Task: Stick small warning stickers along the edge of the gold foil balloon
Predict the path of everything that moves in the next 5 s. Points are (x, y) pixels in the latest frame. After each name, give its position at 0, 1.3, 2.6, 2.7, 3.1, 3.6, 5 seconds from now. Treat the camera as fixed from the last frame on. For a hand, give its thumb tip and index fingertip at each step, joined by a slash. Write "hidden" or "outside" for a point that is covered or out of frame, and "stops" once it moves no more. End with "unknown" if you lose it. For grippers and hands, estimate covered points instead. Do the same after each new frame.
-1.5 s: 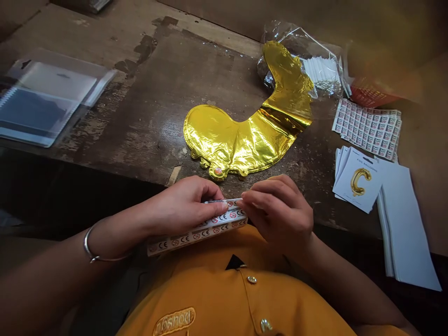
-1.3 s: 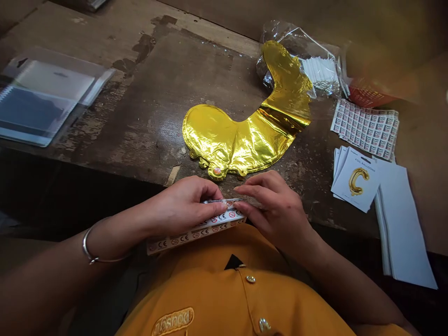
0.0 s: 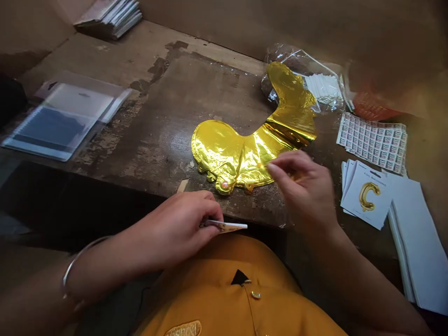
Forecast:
sheet of CE warning stickers: (224, 227) (195, 203) (215, 214) (216, 212) (210, 213) (206, 215) (211, 222)
gold foil C balloon: (264, 149) (264, 149) (269, 143) (269, 140) (270, 140) (296, 110) (293, 106)
left hand: (219, 224)/(220, 226) (210, 205)/(211, 213) (216, 200)/(220, 203) (219, 199)/(220, 202) (219, 194)/(219, 200) (217, 193)/(218, 200) (220, 214)/(213, 217)
right hand: (264, 171)/(264, 173) (229, 174)/(232, 179) (238, 159)/(243, 173) (242, 152)/(247, 168) (250, 163)/(244, 163) (331, 72)/(320, 82) (238, 218)/(238, 216)

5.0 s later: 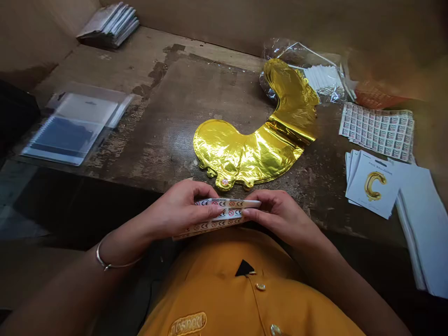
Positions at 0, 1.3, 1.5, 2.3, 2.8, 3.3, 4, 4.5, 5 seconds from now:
sheet of CE warning stickers: (216, 217) (212, 219) (210, 220) (225, 209) (224, 206) (224, 206) (226, 207) (219, 211) (223, 209)
gold foil C balloon: (262, 152) (262, 152) (262, 152) (262, 152) (262, 152) (262, 152) (262, 152) (262, 152) (262, 142)
left hand: (224, 209)/(217, 212) (230, 202)/(220, 207) (229, 202)/(219, 206) (215, 204)/(220, 207) (213, 199)/(218, 204) (212, 200)/(219, 203) (216, 197)/(219, 201) (207, 205)/(209, 209) (212, 201)/(214, 203)
right hand: (242, 212)/(242, 210) (245, 205)/(236, 198) (247, 206)/(236, 200) (238, 165)/(240, 168) (232, 168)/(232, 173) (231, 169)/(231, 174) (230, 162)/(237, 159) (231, 183)/(224, 180) (236, 162)/(238, 169)

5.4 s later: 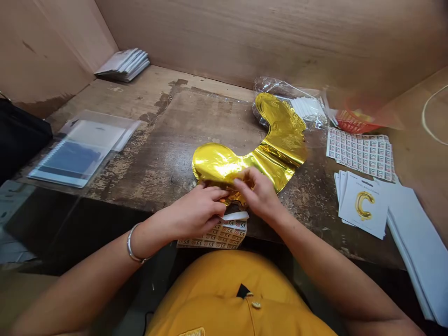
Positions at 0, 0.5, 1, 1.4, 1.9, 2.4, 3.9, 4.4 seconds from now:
sheet of CE warning stickers: (218, 232) (220, 233) (218, 233) (223, 230) (221, 225) (222, 229) (227, 224) (227, 224)
gold foil C balloon: (253, 165) (262, 143) (286, 126) stops
left hand: (221, 216)/(219, 219) (220, 216)/(219, 222) (218, 216)/(219, 222) (221, 220)/(223, 225) (216, 227)/(215, 210) (220, 223)/(218, 222) (211, 222)/(217, 224) (211, 222)/(217, 224)
right hand: (235, 184)/(237, 182) (256, 168)/(256, 161) (311, 108)/(308, 110) (239, 215)/(236, 198) (243, 220)/(244, 224) (244, 218)/(241, 216) (226, 188)/(227, 193) (225, 187)/(226, 193)

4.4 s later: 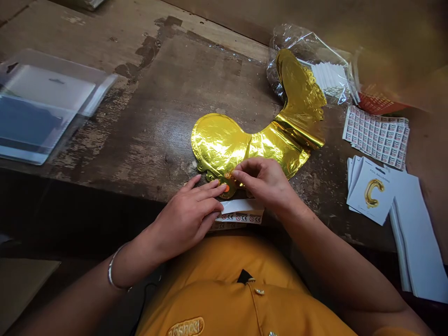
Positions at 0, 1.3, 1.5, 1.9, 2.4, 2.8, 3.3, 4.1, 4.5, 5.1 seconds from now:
sheet of CE warning stickers: (234, 213) (234, 214) (234, 214) (234, 214) (227, 217) (235, 218) (238, 218) (240, 219) (245, 219) (230, 221)
gold foil C balloon: (266, 146) (266, 146) (266, 146) (266, 146) (266, 146) (268, 146) (249, 149) (304, 108) (305, 100) (305, 100)
left hand: (215, 210)/(222, 212) (216, 210)/(221, 212) (216, 210)/(222, 212) (215, 210)/(221, 212) (215, 212)/(221, 214) (213, 209)/(220, 208) (233, 202)/(233, 206) (229, 200)/(232, 206) (233, 209)/(236, 209) (233, 216)/(229, 214)
right hand: (232, 171)/(233, 177) (233, 170)/(234, 175) (231, 171)/(233, 177) (230, 173)/(235, 174) (238, 187)/(227, 177) (236, 175)/(238, 178) (256, 149)/(256, 150) (349, 92)/(345, 91) (267, 214)/(264, 197) (246, 212)/(241, 205)

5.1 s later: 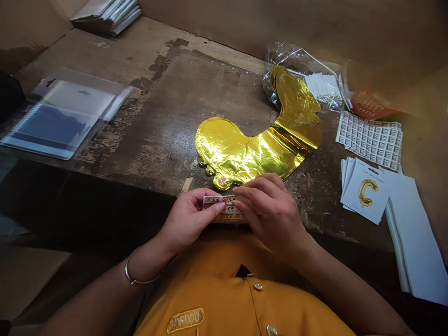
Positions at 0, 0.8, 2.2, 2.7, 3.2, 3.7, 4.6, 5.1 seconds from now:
sheet of CE warning stickers: (225, 209) (225, 211) (234, 208) (234, 209) (236, 209) (232, 210) (237, 210) (232, 205)
gold foil C balloon: (263, 153) (263, 153) (263, 153) (263, 153) (263, 153) (263, 153) (299, 109) (299, 110)
left hand: (228, 204)/(225, 204) (226, 203)/(224, 210) (215, 206)/(221, 205) (214, 205)/(221, 204) (214, 205)/(221, 203) (212, 205)/(220, 203) (215, 199)/(220, 203) (214, 199)/(217, 202)
right hand: (239, 200)/(235, 194) (240, 208)/(230, 206) (228, 166)/(232, 170) (227, 168)/(229, 173) (235, 164)/(232, 156) (233, 185)/(223, 180) (340, 93)/(338, 103) (243, 200)/(239, 179)

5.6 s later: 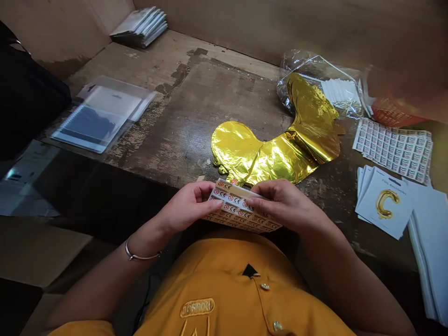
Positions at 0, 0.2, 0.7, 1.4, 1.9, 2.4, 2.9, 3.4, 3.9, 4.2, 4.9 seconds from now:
sheet of CE warning stickers: (239, 208) (240, 210) (232, 205) (231, 206) (244, 206) (251, 216) (251, 214) (252, 210) (252, 210) (248, 208) (251, 210)
gold foil C balloon: (274, 159) (274, 159) (274, 159) (274, 159) (274, 159) (274, 159) (274, 159) (274, 159) (274, 159) (275, 148) (278, 145)
left hand: (226, 203)/(230, 196) (228, 201)/(227, 202) (233, 200)/(232, 199) (239, 209)/(235, 206) (230, 210)/(236, 208) (227, 206)/(230, 209) (225, 206)/(227, 210) (228, 206)/(229, 209) (229, 207)/(227, 210) (226, 206)/(225, 209) (234, 200)/(238, 200)
right hand: (247, 202)/(251, 209) (247, 201)/(250, 206) (234, 198)/(233, 193) (234, 198)/(232, 204) (257, 172)/(258, 174) (243, 166)/(247, 172) (241, 169)/(245, 174) (240, 171)/(246, 174) (248, 179)/(239, 172) (246, 179)/(240, 178) (247, 164)/(250, 161)

